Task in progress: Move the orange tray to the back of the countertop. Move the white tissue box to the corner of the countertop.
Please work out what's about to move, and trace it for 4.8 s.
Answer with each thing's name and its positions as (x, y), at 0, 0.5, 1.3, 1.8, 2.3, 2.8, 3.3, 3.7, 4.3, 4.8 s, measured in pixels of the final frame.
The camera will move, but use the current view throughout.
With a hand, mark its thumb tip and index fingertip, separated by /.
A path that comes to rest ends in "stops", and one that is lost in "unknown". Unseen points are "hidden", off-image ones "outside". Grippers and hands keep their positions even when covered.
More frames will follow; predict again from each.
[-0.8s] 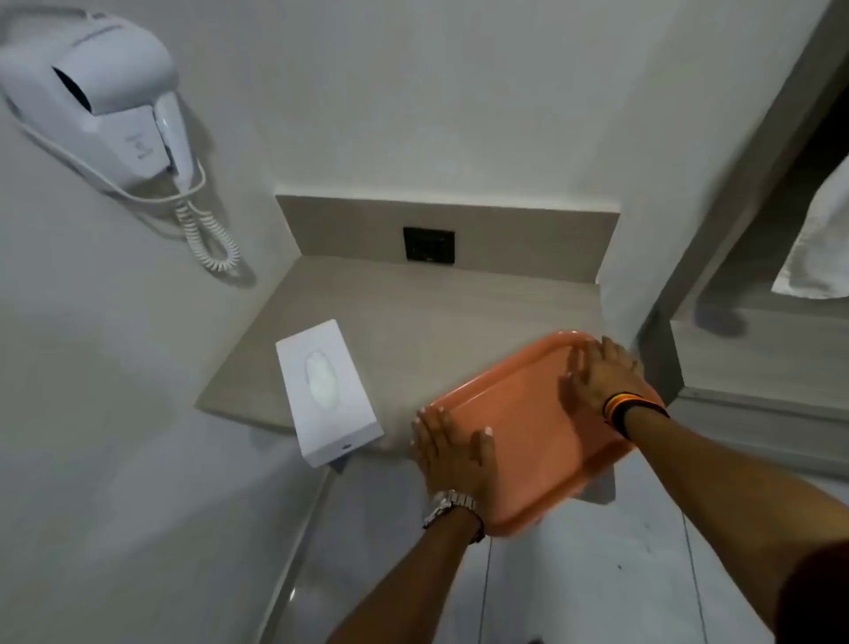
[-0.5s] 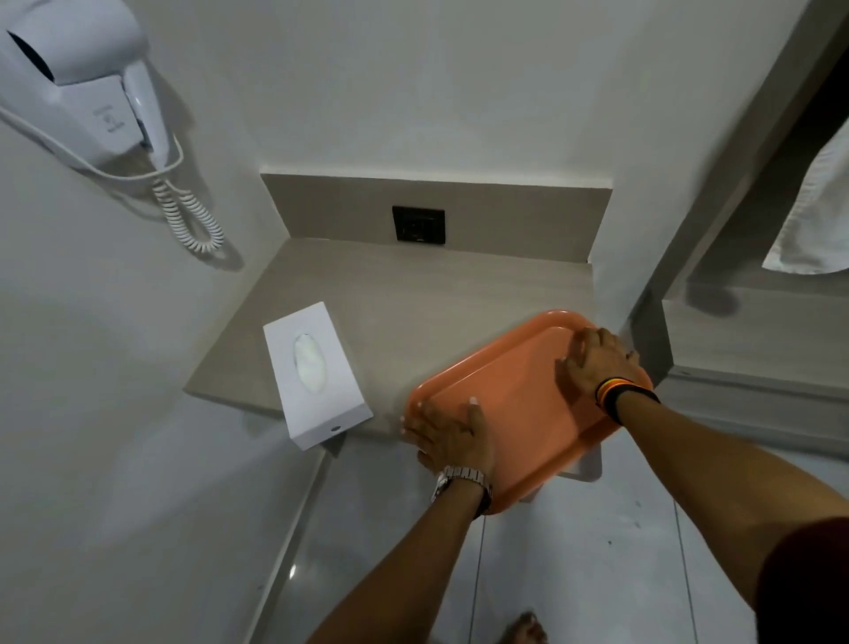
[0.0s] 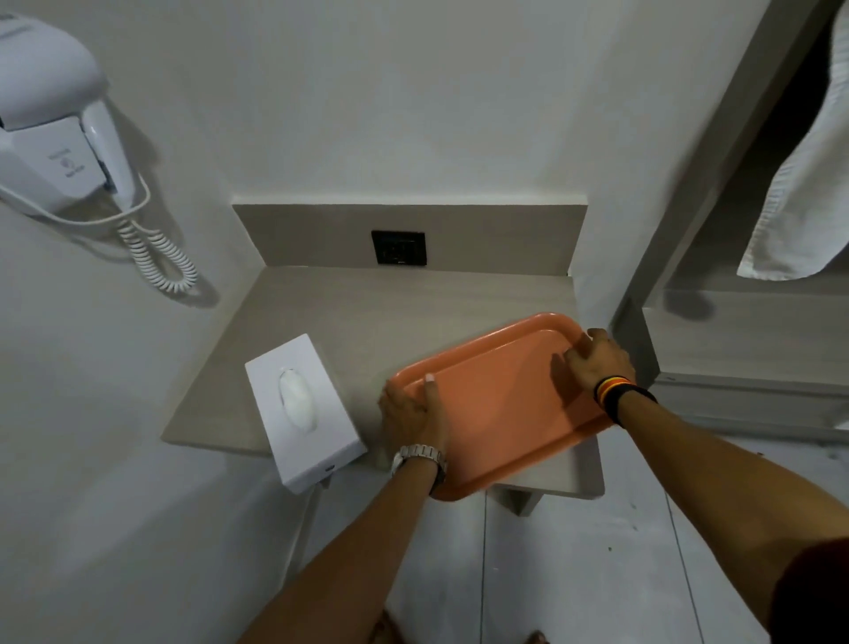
orange tray: (501, 402) (443, 337) (430, 329) (430, 327) (432, 307) stops
white tissue box: (304, 410) (304, 410) (304, 410) (304, 410) (304, 410) (304, 410) (306, 404) (303, 406) (261, 319) (255, 312)
left hand: (427, 376)/(389, 379) (364, 281)/(339, 282) (411, 364)/(393, 345) (400, 386)/(382, 361) (392, 362)/(385, 335) (349, 356)/(334, 331) (264, 422)/(242, 421) (264, 411)/(276, 420) (229, 310)/(238, 327) (239, 314)/(229, 310)
right hand: (564, 352)/(587, 340) (507, 312)/(531, 309) (448, 377)/(457, 347) (455, 409)/(468, 369) (453, 384)/(464, 345) (422, 368)/(428, 334) (322, 398)/(337, 367) (320, 409)/(326, 388) (272, 329)/(283, 314) (265, 325)/(286, 312)

